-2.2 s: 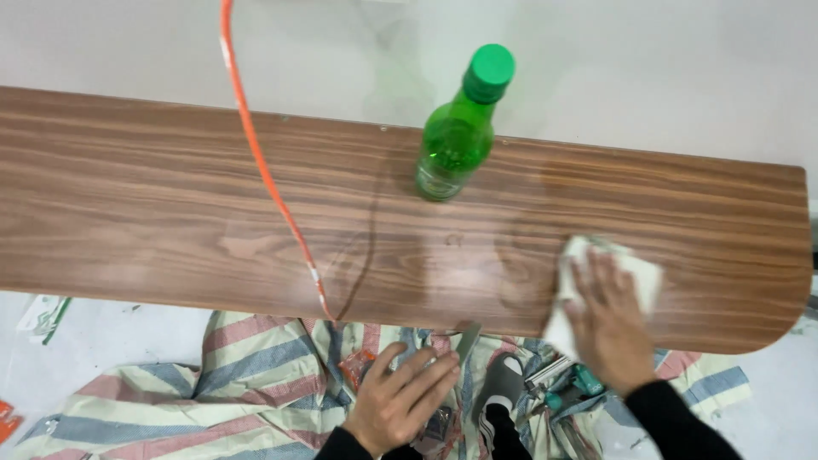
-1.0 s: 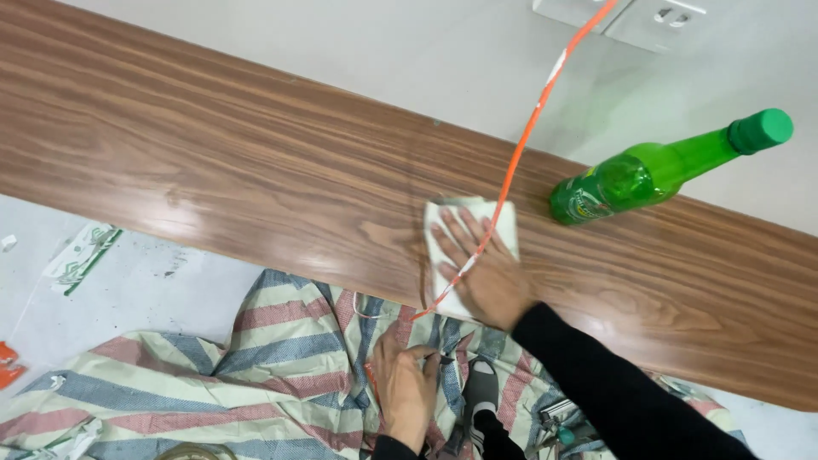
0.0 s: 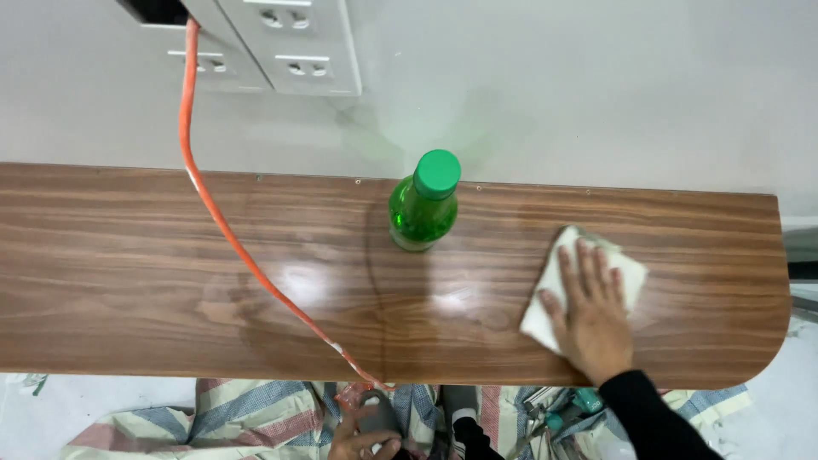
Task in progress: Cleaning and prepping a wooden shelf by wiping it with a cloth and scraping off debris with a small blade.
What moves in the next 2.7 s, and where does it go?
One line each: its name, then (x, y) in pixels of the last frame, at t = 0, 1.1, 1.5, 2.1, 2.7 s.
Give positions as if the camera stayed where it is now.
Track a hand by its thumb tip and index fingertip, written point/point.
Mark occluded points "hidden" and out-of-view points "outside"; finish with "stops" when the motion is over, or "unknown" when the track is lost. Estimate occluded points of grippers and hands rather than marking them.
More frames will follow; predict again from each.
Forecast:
white folded cloth: (583, 287) (470, 217) (623, 227) (505, 216) (414, 212)
green plastic bottle: (424, 207) (412, 233) (389, 285) (390, 312) (400, 313)
left hand: (398, 434)/(396, 434) (443, 260)/(438, 247) (417, 301)/(416, 297) (430, 332)/(353, 304) (436, 333)/(428, 328)
right hand: (544, 294)/(563, 246) (440, 224)/(429, 191) (604, 231)/(591, 201) (498, 230)/(467, 197) (387, 209)/(376, 185)

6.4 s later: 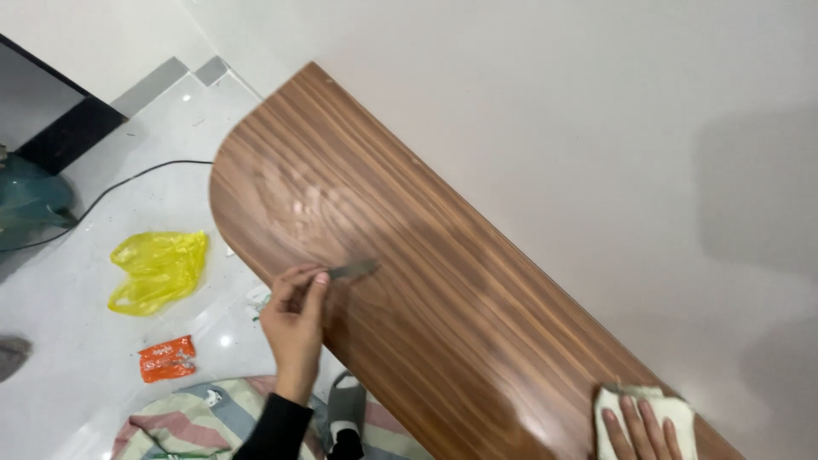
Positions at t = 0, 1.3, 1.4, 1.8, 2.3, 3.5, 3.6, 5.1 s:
white folded cloth: (644, 422) (317, 305) (338, 298) (253, 227) (244, 181) outside outside outside
small metal blade: (351, 270) (113, 195) (121, 207) (129, 244) (116, 265) (469, 297) (479, 296) (479, 296)
left hand: (321, 276)/(318, 272) (95, 217)/(107, 215) (103, 229)/(116, 227) (107, 269)/(119, 266) (94, 289)/(107, 287) (454, 281)/(452, 257) (464, 283)/(460, 242) outside
right hand: (575, 449)/(576, 389) (280, 335)/(266, 286) (306, 320)/(296, 272) (219, 258)/(209, 215) (235, 202)/(202, 166) outside/(562, 455) outside outside

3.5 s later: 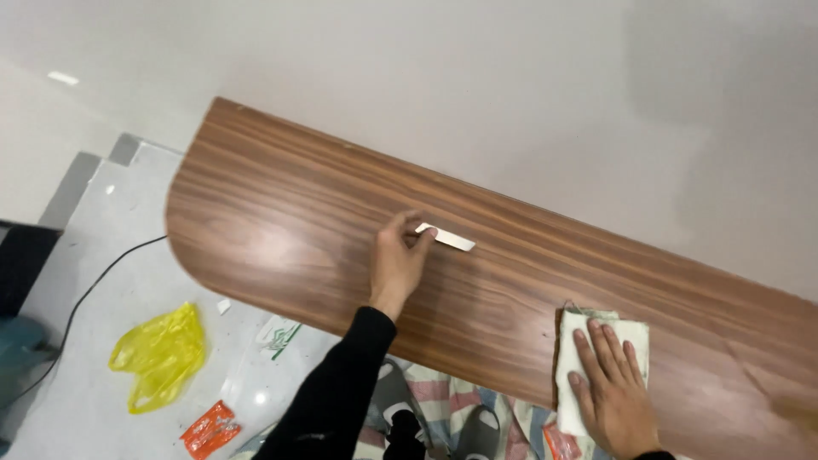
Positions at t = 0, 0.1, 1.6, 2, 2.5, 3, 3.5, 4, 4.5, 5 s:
white folded cloth: (602, 364) (660, 385) (654, 419) outside outside outside outside (630, 403) (661, 401) (810, 448)
left hand: (430, 231)/(420, 212) (440, 230)/(420, 196) (664, 438)/(631, 406) outside outside outside outside/(371, 459) (614, 393)/(598, 375) (658, 386)/(628, 369) (811, 409)/(785, 410)
right hand: (572, 376)/(577, 332) (624, 391)/(637, 346) outside outside outside outside outside outside outside outside

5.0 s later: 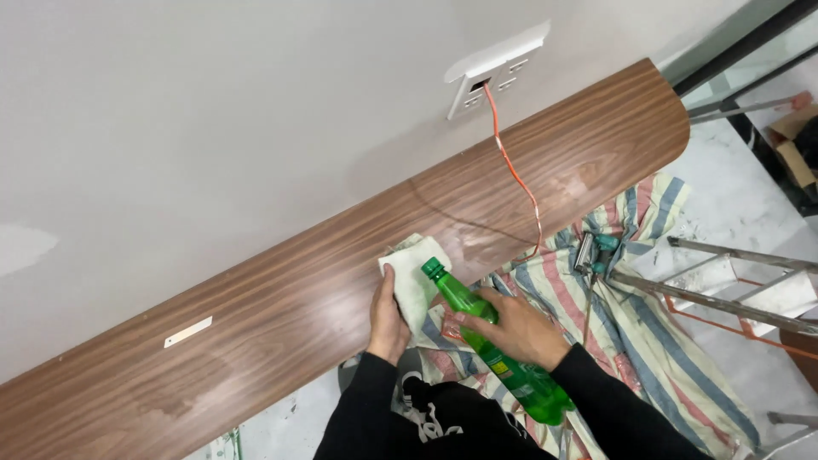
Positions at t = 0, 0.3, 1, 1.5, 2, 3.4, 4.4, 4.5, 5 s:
white folded cloth: (414, 275) (427, 276) (415, 297) (422, 278) (487, 264) (693, 188) (614, 196) (557, 225) (557, 236)
green plastic bottle: (501, 348) (501, 370) (472, 393) (454, 335) (616, 152) (564, 104) stops
left hand: (389, 264)/(403, 263) (399, 264)/(423, 262) (386, 269)/(422, 269) (379, 254)/(422, 249) (455, 242)/(476, 238) (559, 260)/(552, 251) (471, 207)/(453, 198) stops
right hand: (458, 322)/(475, 302) (454, 327)/(479, 314) (421, 336)/(471, 310) (450, 331)/(468, 295) (603, 143)/(639, 128) (676, 192)/(669, 192) (596, 215)/(613, 202) (560, 251)/(579, 215) (550, 257)/(579, 228)

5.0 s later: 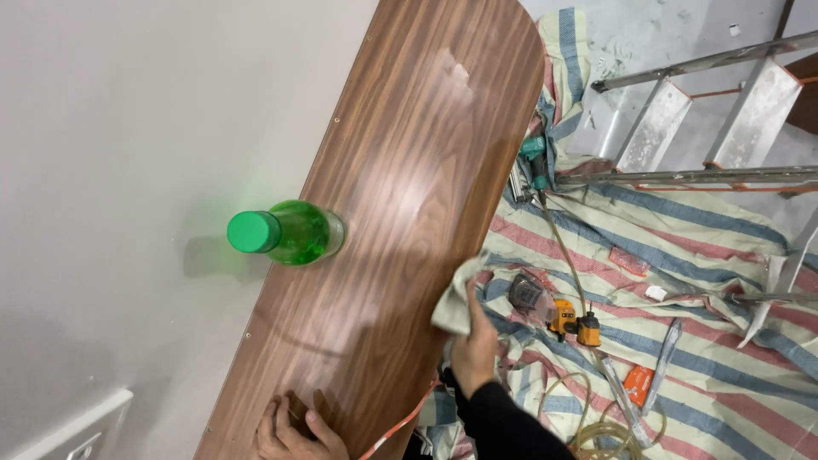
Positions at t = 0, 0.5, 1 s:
white folded cloth: (459, 296) (477, 228) (497, 183)
right hand: (467, 328)/(477, 272) (483, 274)/(495, 222) (491, 247)/(500, 202)

